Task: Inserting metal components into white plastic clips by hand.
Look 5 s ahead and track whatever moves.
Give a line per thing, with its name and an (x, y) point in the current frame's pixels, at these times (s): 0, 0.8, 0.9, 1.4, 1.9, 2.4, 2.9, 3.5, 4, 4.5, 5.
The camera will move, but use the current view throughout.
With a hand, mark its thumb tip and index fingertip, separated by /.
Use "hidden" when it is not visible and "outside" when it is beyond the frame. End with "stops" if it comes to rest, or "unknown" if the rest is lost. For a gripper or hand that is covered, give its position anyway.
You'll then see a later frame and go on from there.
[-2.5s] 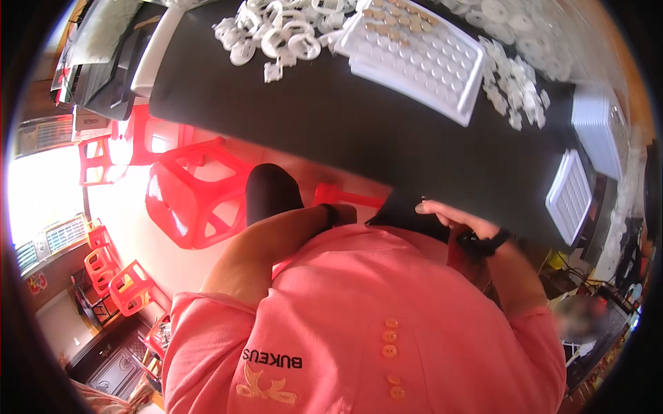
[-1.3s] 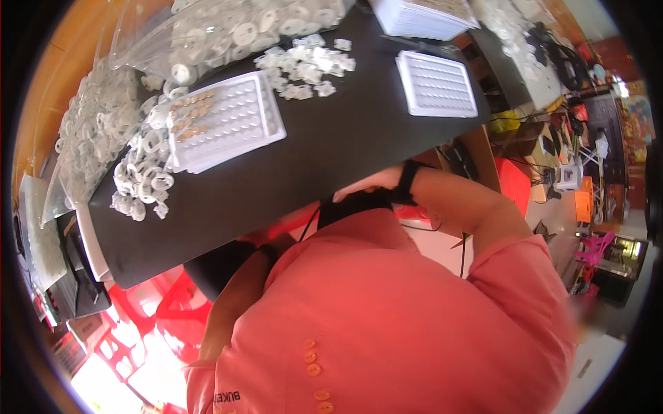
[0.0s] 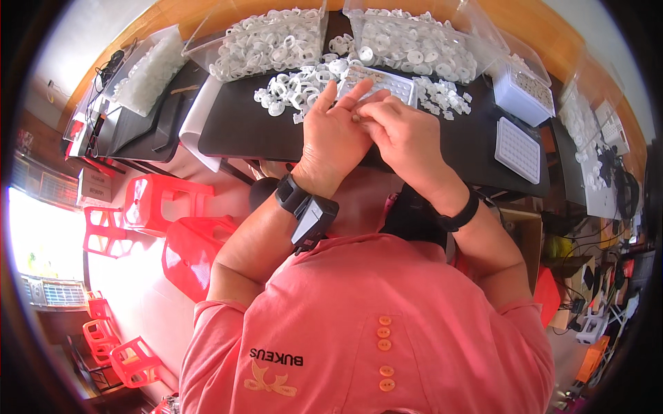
white round plastic clip: hidden hidden hidden hidden (337, 100) (337, 100) (337, 100) (329, 99) (331, 110) (346, 110) (349, 118)
small metal disc: (356, 118) hidden hidden hidden hidden hidden (417, 109) (407, 118) (406, 117) (349, 113) (354, 115)
left hand: (330, 85)/(371, 84) (333, 99)/(332, 89) (340, 102)/(335, 87) (352, 115)/(349, 93) (301, 120)/(298, 109) (303, 116)/(294, 102) (296, 112)/(292, 104) (325, 105)/(320, 91) (319, 112)/(322, 103) (334, 105)/(343, 97) (343, 119)/(357, 112)
right hand: (367, 123)/(367, 113) (411, 101)/(414, 100) (417, 101)/(422, 100) (414, 110)/(420, 109) (424, 105)/(429, 106) (423, 106)/(426, 107) (417, 112)/(423, 112) (408, 121)/(414, 121) (408, 118)/(410, 119) (352, 112)/(356, 115) (359, 112)/(359, 118)

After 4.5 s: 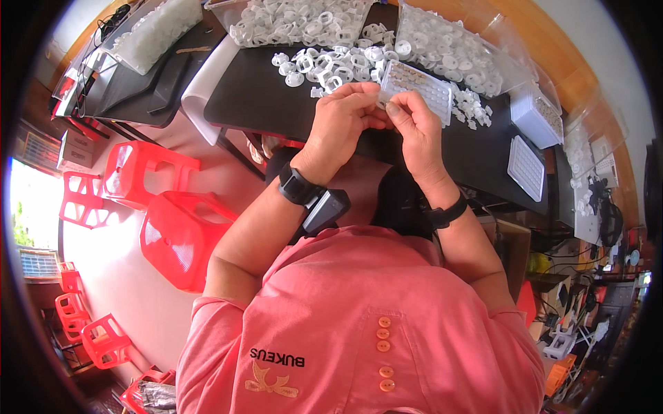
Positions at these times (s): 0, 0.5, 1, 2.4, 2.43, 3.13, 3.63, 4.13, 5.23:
white round plastic clip: (381, 100) (385, 109) (396, 116) (389, 118) (390, 118) (395, 127) stops
small metal disc: (385, 105) (391, 107) (401, 109) (390, 115) (391, 115) stops
left hand: (370, 92)/(377, 87) (379, 109)/(391, 104) (379, 106)/(394, 106) (375, 110)/(390, 109) (375, 110)/(390, 109) (380, 115)/(391, 116) (380, 113)/(392, 116) stops
right hand: (390, 104)/(391, 108) (398, 105)/(394, 111) (412, 106)/(401, 111) (393, 119)/(393, 119) (393, 119)/(393, 119) (398, 126)/(399, 127) stops

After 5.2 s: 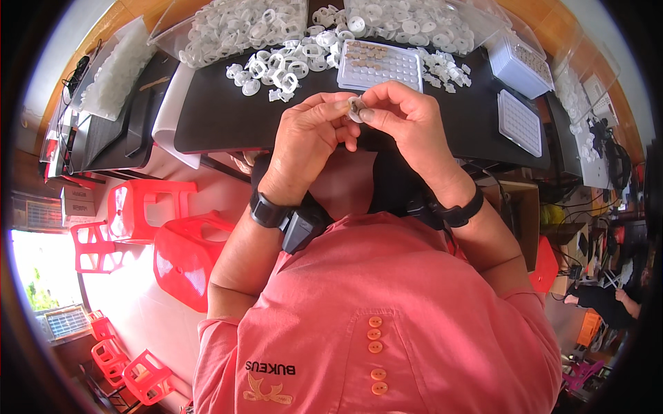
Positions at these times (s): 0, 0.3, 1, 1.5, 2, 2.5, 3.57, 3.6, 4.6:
white round plastic clip: (355, 110) (355, 109) (353, 111) (355, 100) (340, 98) (345, 92) (315, 65) (314, 65) (328, 66)
small metal disc: (355, 106) (355, 105) (355, 108) (356, 99) hidden hidden (327, 110) (327, 110) (332, 107)
left hand: (337, 100)/(354, 99) (336, 99)/(354, 99) (336, 94)/(353, 98) (336, 91)/(354, 87) (342, 111)/(338, 89) (351, 102)/(346, 87) (289, 69)/(314, 61) (289, 69)/(315, 61) (305, 66)/(332, 60)
right hand: (362, 111)/(363, 109) (361, 113)/(363, 110) (359, 109)/(363, 105) (363, 95)/(361, 99) (351, 95)/(349, 103) (357, 99)/(344, 97) (325, 116)/(322, 109) (327, 115)/(322, 108) (341, 108)/(338, 100)

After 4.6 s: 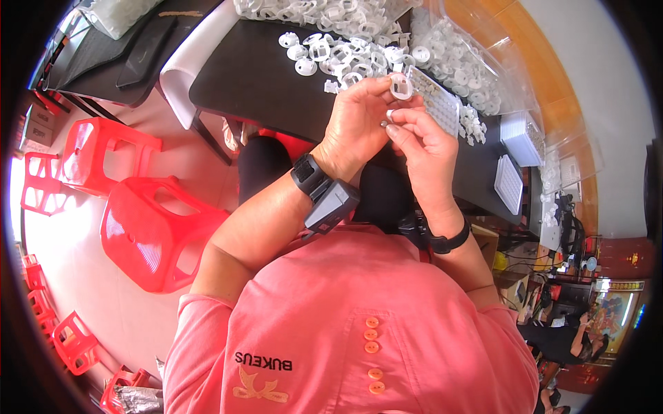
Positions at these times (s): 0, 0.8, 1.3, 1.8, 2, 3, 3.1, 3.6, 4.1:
white round plastic clip: (400, 86) (399, 90) (407, 103) (413, 114) (414, 116) (417, 118) (420, 121) (413, 115) (411, 111)
small metal disc: (384, 123) (372, 125) (391, 119) (411, 114) (410, 116) hidden hidden hidden hidden
left hand: (380, 75)/(403, 81) (380, 79)/(402, 89) (388, 88)/(407, 96) (399, 100)/(413, 106) (400, 100)/(416, 110) (404, 95)/(416, 106) (405, 96)/(416, 107) (395, 91)/(410, 101) (391, 89)/(405, 96)
right hand: (393, 128)/(393, 120) (377, 127)/(373, 120) (409, 124)/(411, 118) (415, 115)/(421, 117) (413, 118)/(420, 118) (358, 206)/(362, 194) (348, 201)/(347, 187) (333, 201)/(333, 195) (332, 197)/(333, 196)

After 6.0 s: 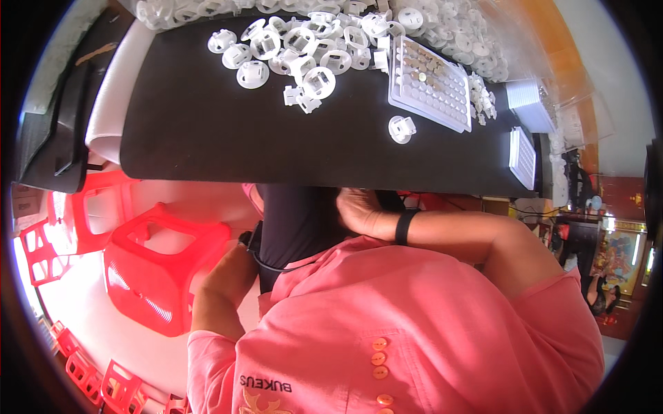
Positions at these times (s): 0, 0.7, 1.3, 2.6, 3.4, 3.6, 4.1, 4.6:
left hand: (256, 199)/(267, 201) (275, 162)/(288, 163) (235, 192)/(249, 191) (353, 303)/(346, 304) (389, 323)/(384, 323) (349, 230)/(343, 234) (323, 211)/(322, 211) (316, 196)/(314, 194)
right hand: (348, 207)/(349, 196) (343, 216)/(348, 216) (373, 174)/(367, 178) (371, 212)/(366, 203) (384, 221)/(385, 204) (387, 229)/(387, 213) (406, 234)/(403, 217) (410, 235)/(418, 216)

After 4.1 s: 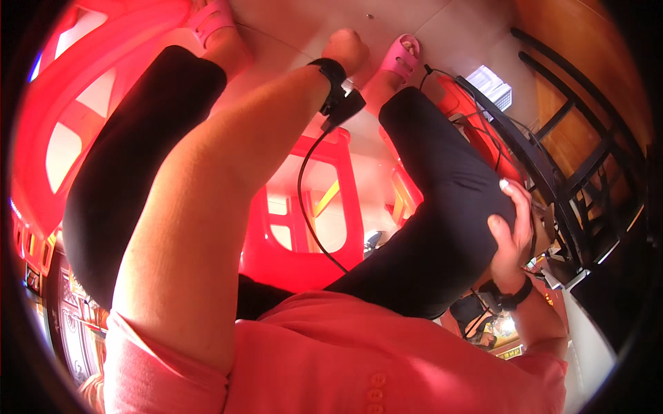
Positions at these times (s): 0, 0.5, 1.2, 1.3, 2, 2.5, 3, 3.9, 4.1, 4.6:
small metal disc: (370, 16) hidden hidden hidden hidden hidden hidden (362, 32) (353, 32) (355, 30)
left hand: (363, 52)/(358, 49) (364, 25)/(362, 21) (357, 25)/(355, 20) (357, 28)/(357, 21) (353, 32)/(353, 29) (354, 35)/(354, 32) (350, 36)/(348, 34) (367, 43)/(368, 36) (364, 44)/(365, 37) (348, 38)/(350, 33)
right hand: (495, 217)/(506, 186) (502, 227)/(513, 196) (503, 232)/(510, 204) (503, 233)/(510, 204) (506, 234)/(512, 203) (508, 231)/(514, 199) (506, 235)/(514, 202) (367, 49)/(367, 43) (364, 50)/(363, 41) (358, 42)/(357, 35)

